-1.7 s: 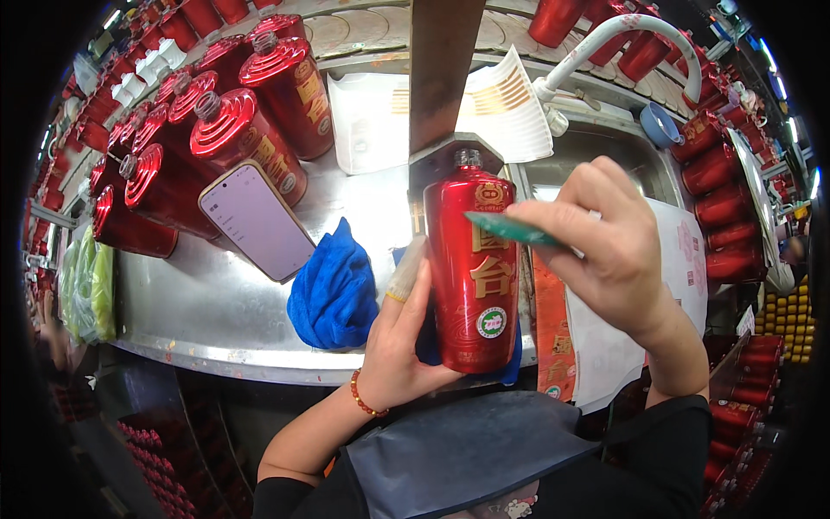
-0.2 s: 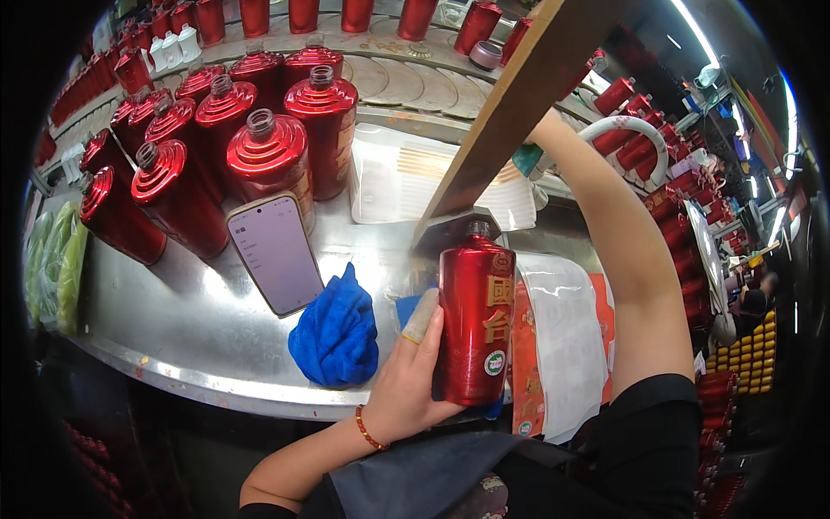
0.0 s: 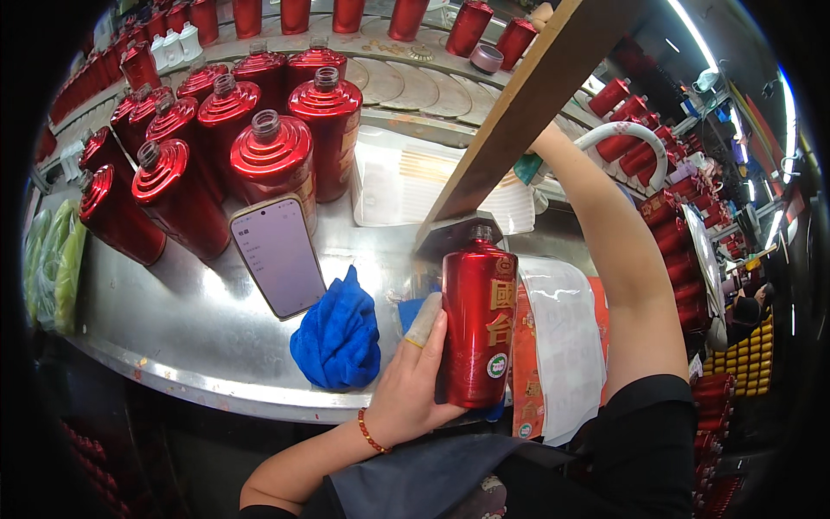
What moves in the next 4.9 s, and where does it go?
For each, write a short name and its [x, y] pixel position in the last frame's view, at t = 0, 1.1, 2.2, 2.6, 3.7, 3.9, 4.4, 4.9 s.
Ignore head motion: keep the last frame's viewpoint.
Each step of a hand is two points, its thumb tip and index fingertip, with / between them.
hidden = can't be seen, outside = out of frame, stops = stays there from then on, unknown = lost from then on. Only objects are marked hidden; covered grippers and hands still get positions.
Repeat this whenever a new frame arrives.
green plastic scraper: [528, 167] [618, 212] [551, 462] [574, 460] [537, 423] [543, 424] stops
thin gold sticker strip: hidden [549, 165] [491, 420] [513, 430] [478, 389] [482, 389] [481, 387] [495, 385]
left hand: [473, 399]/[442, 309] [468, 394]/[440, 300] [513, 438]/[522, 421] [483, 437]/[486, 424] [450, 392]/[438, 391] [453, 394]/[439, 392] [440, 387]/[435, 385] [464, 422]/[481, 405]
right hand: [500, 134]/[504, 121] [593, 159]/[599, 156] [513, 441]/[513, 429] [539, 434]/[547, 426] [502, 387]/[513, 387] [508, 387]/[516, 388] [509, 385]/[519, 388] [517, 385]/[526, 387]

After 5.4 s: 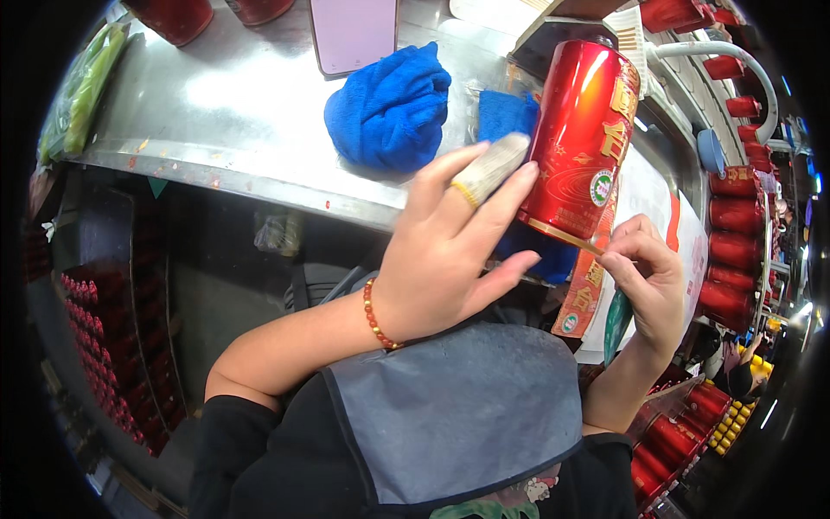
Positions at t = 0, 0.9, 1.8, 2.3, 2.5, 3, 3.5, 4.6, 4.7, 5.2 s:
green plastic scraper: [617, 319] [619, 321] [607, 314] [590, 305] [585, 306] [602, 318] [586, 307] [583, 306] [584, 305] [590, 313]
thin gold sticker strip: [562, 235] [553, 240] [553, 239] [543, 238] [530, 236] [550, 240] [535, 236] [532, 241] [543, 242] [537, 239]
left hand: [515, 254]/[534, 166] [529, 236]/[548, 127] [537, 231]/[522, 123] [542, 244]/[590, 145] [526, 237]/[562, 129] [528, 231]/[520, 119] [542, 255]/[548, 125] [487, 264]/[527, 244] [493, 269]/[539, 266] [522, 230]/[569, 149]
right hand: [601, 259]/[603, 257] [600, 261]/[603, 263] [589, 248]/[592, 255] [570, 243]/[574, 251] [563, 243]/[568, 250] [579, 255]/[583, 263] [562, 243]/[567, 249] [555, 245]/[560, 251] [555, 243]/[559, 251] [567, 244]/[568, 254]

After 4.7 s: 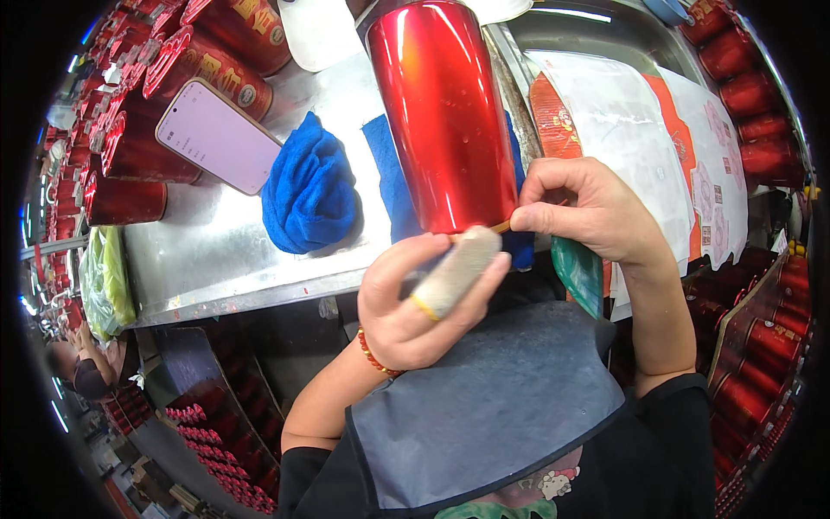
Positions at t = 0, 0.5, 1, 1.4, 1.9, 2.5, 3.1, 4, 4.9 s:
green plastic scraper: [578, 270] [586, 277] [579, 271] [573, 272] [567, 273] [566, 274] [565, 274] [564, 275] [564, 90]
thin gold sticker strip: [498, 228] [481, 233] [468, 236] [483, 231] [482, 230] [482, 230] [459, 238] [450, 234] [485, 220]
left hand: [466, 277]/[494, 260] [475, 225]/[438, 138] [449, 233]/[396, 155] [467, 231]/[401, 143] [472, 231]/[404, 145] [473, 233]/[406, 148] [404, 256]/[384, 195] [456, 272]/[495, 255] [441, 269]/[463, 251]
right hand: [511, 222]/[525, 225] [523, 217]/[534, 225] [522, 213]/[533, 219] [511, 215]/[494, 159] [504, 215]/[489, 158] unknown

